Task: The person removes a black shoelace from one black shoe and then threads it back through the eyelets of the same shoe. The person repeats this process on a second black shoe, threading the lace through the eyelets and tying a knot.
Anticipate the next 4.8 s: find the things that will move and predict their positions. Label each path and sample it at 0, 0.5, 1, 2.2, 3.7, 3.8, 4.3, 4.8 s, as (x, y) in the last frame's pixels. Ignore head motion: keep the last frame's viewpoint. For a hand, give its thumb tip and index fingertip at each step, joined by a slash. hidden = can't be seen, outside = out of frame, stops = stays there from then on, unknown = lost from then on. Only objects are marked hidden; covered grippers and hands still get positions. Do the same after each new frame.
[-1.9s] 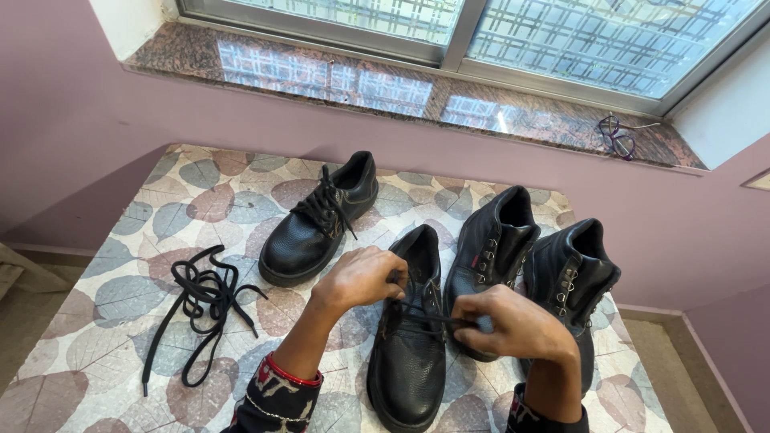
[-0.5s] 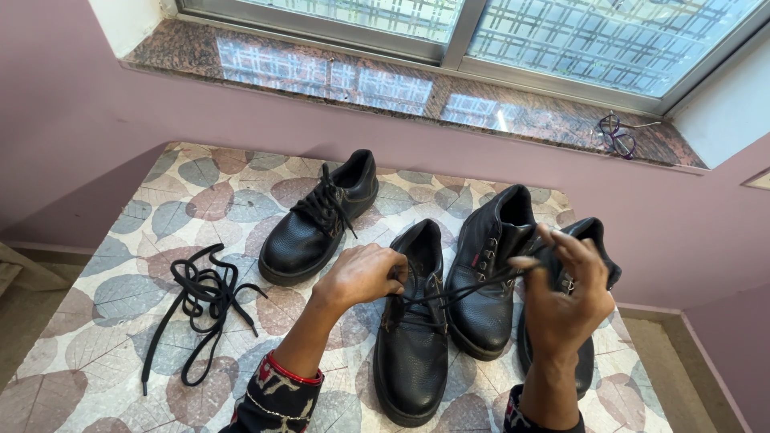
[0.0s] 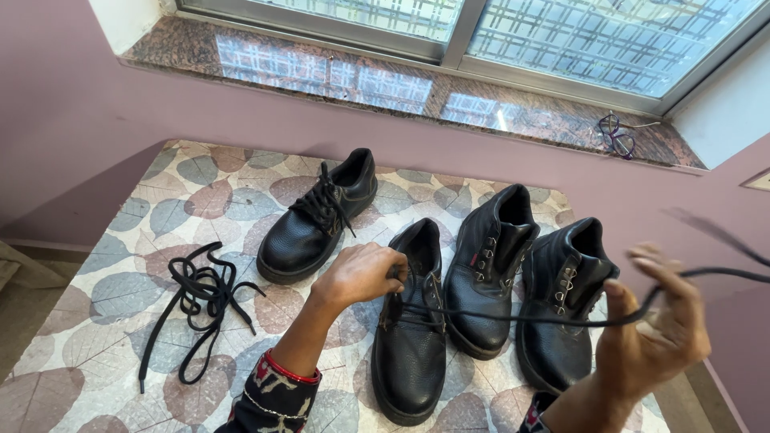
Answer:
black low-cut shoe: (409, 330) (410, 350) (410, 350) (412, 331) stops
black shoelace: (565, 321) (490, 254) (478, 258) (414, 313) (394, 310) (394, 310) (394, 309) (447, 295)
left hand: (399, 291)/(398, 280) (450, 369)/(489, 293) (449, 405)/(469, 367) (413, 308)/(386, 295) (391, 299)/(382, 299) stops
right hand: (606, 278)/(629, 267) (482, 288)/(480, 261) (474, 292)/(474, 252) (428, 317)/(432, 307) (411, 311)/(410, 300) (414, 308)/(413, 302) (409, 316)/(408, 296) (486, 282)/(488, 280)

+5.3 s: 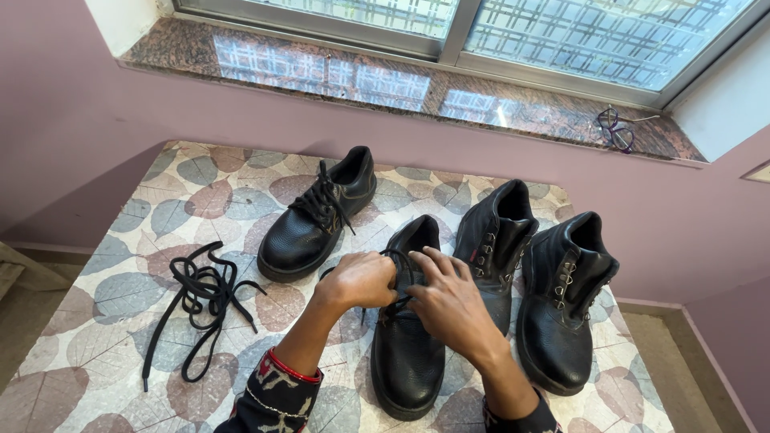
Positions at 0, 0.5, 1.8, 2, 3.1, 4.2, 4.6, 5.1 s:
black shoelace: (399, 302) (456, 288) (452, 288) (494, 301) (416, 272) (427, 301) (433, 313) (445, 304)
left hand: (388, 298)/(381, 295) (389, 299)/(382, 296) (390, 298)/(383, 295) (393, 300)/(383, 295) (393, 230)/(378, 192) (417, 290)/(435, 254) (412, 288)/(426, 258) (425, 280)/(429, 262)
right hand: (411, 306)/(408, 292) (539, 255)/(519, 254) (504, 264)/(493, 268) (578, 258)/(567, 266) (458, 316)/(460, 309) (445, 315)/(436, 300) (463, 320)/(457, 314) (476, 293)/(464, 283)

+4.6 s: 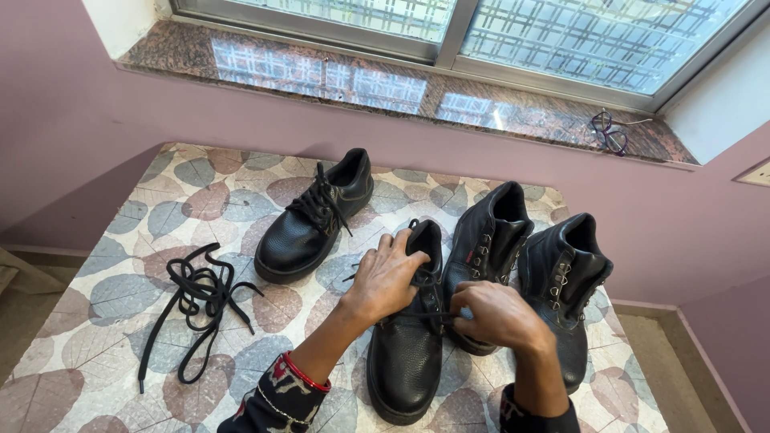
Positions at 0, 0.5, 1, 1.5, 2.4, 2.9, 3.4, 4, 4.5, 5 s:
black shoelace: (431, 313) (442, 304) (455, 278) (482, 289) (506, 287) (517, 278) (562, 345) (372, 304) (392, 299) (439, 293)
left hand: (410, 288)/(423, 259) (422, 280)/(427, 262) (418, 280)/(426, 262) (416, 274)/(422, 262) (421, 317)/(433, 340) (409, 290)/(415, 310) (400, 280)/(408, 297) (330, 314)/(364, 324) (401, 299)/(395, 280) (423, 305)/(405, 306)
right hand: (460, 320)/(454, 314) (473, 293)/(461, 283) (482, 251)/(467, 254) (493, 267)/(544, 244) (567, 246)/(575, 252) (615, 264)/(589, 266) (638, 350)/(687, 297) (389, 328)/(386, 294) (419, 297)/(409, 289) (461, 283)/(453, 274)

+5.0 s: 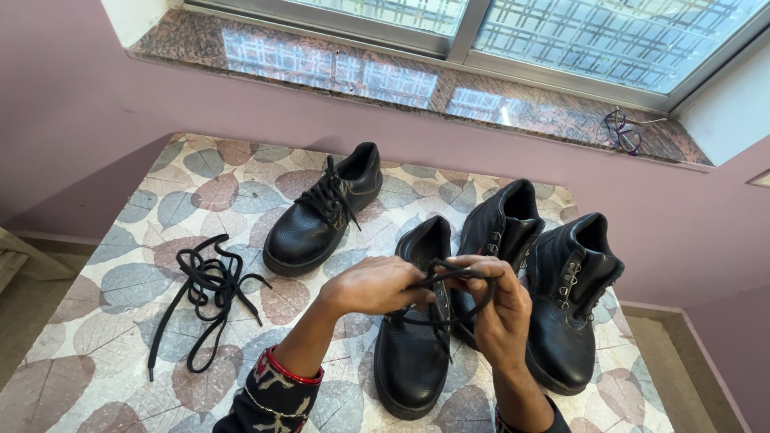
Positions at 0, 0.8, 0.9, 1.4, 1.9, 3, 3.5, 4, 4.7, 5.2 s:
black low-cut shoe: (414, 330) (414, 330) (414, 330) (414, 330) (414, 330) (415, 293) (416, 260) (421, 250) (404, 236) (404, 236)
black shoelace: (448, 289) (448, 294) (455, 298) (431, 268) (350, 262) (217, 281) stops
black low-cut shoe: (321, 214) (321, 214) (321, 214) (321, 214) (321, 214) (321, 214) (320, 197) (341, 230) (353, 285) (347, 291)
black shoelace: (328, 194) (328, 194) (328, 194) (328, 194) (328, 194) (328, 194) (328, 194) (328, 194) (363, 259) (348, 264)
left hand: (431, 301)/(412, 301) (437, 318)/(435, 294) (447, 331)/(444, 317) (389, 259)/(388, 244) (308, 226)/(301, 223) (375, 267)/(366, 230) (342, 217)/(301, 159) (358, 258)/(321, 211) (359, 275)/(339, 258) (354, 252)/(358, 237)
right hand: (471, 279)/(463, 270) (464, 281)/(467, 270) (473, 277)/(477, 268) (488, 262)/(491, 255) (398, 270)/(386, 252) (385, 338)/(388, 283) (385, 283)/(399, 244) (393, 264)/(408, 229) (391, 263)/(390, 252) (374, 265)/(378, 258)

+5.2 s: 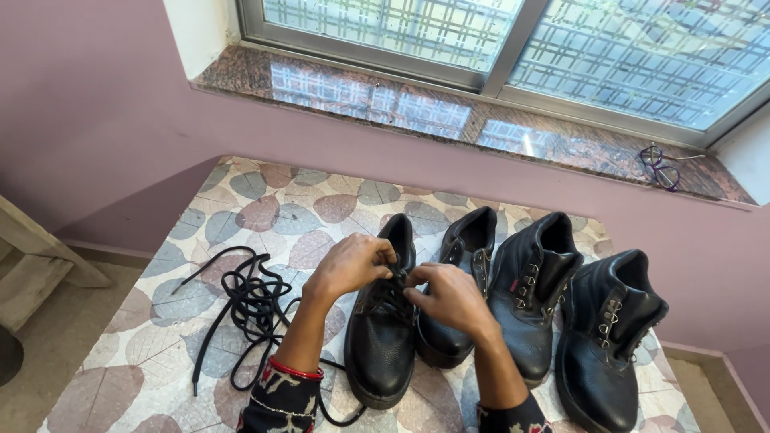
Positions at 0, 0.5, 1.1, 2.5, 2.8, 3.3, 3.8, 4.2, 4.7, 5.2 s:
black shoelace: (393, 291) (390, 266) (392, 270) (386, 279) (385, 276) (384, 277) (386, 270) (385, 274) (395, 274) (393, 264)
left hand: (388, 276)/(393, 262) (387, 277)/(393, 264) (393, 271)/(389, 267) (391, 279)/(392, 269) (393, 281)/(391, 266) (393, 257)/(391, 253) (388, 269)/(387, 257) (385, 268)/(385, 263) (388, 278)/(393, 274) (384, 265)/(396, 249)
right hand: (408, 291)/(411, 284) (416, 278)/(418, 274) (411, 292)/(416, 279) (422, 265)/(422, 267) (406, 278)/(403, 267) (407, 279)/(407, 269) (406, 272)/(404, 262) (414, 279)/(413, 270) (425, 290)/(410, 277) (439, 296)/(452, 291)

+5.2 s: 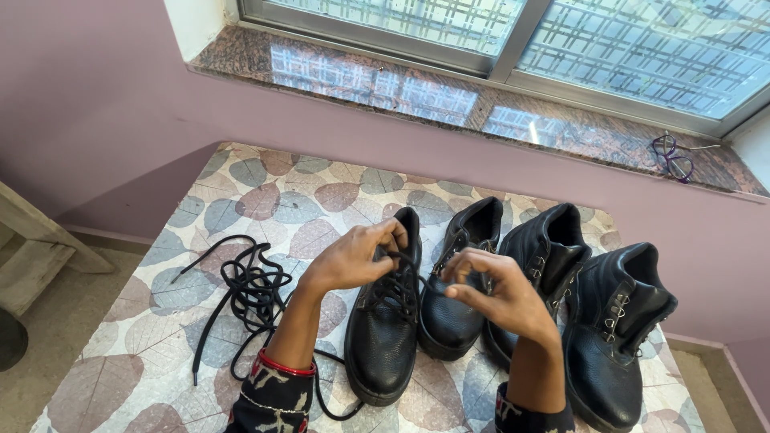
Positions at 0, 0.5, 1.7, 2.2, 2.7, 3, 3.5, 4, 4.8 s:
left hand: (387, 261)/(400, 245) (367, 261)/(385, 278) (381, 283)/(389, 260) (378, 279)/(389, 259) (376, 278)/(387, 259) (376, 275)/(389, 258) (373, 274)/(387, 256) (376, 273)/(388, 256) (398, 263)/(404, 256)
right hand: (444, 294)/(458, 289) (440, 276)/(440, 269) (426, 287)/(430, 279) (393, 280)/(397, 268) (423, 269)/(429, 264) (398, 270)/(404, 254) (423, 261)/(431, 237) (410, 270)/(414, 255) (437, 276)/(439, 289)

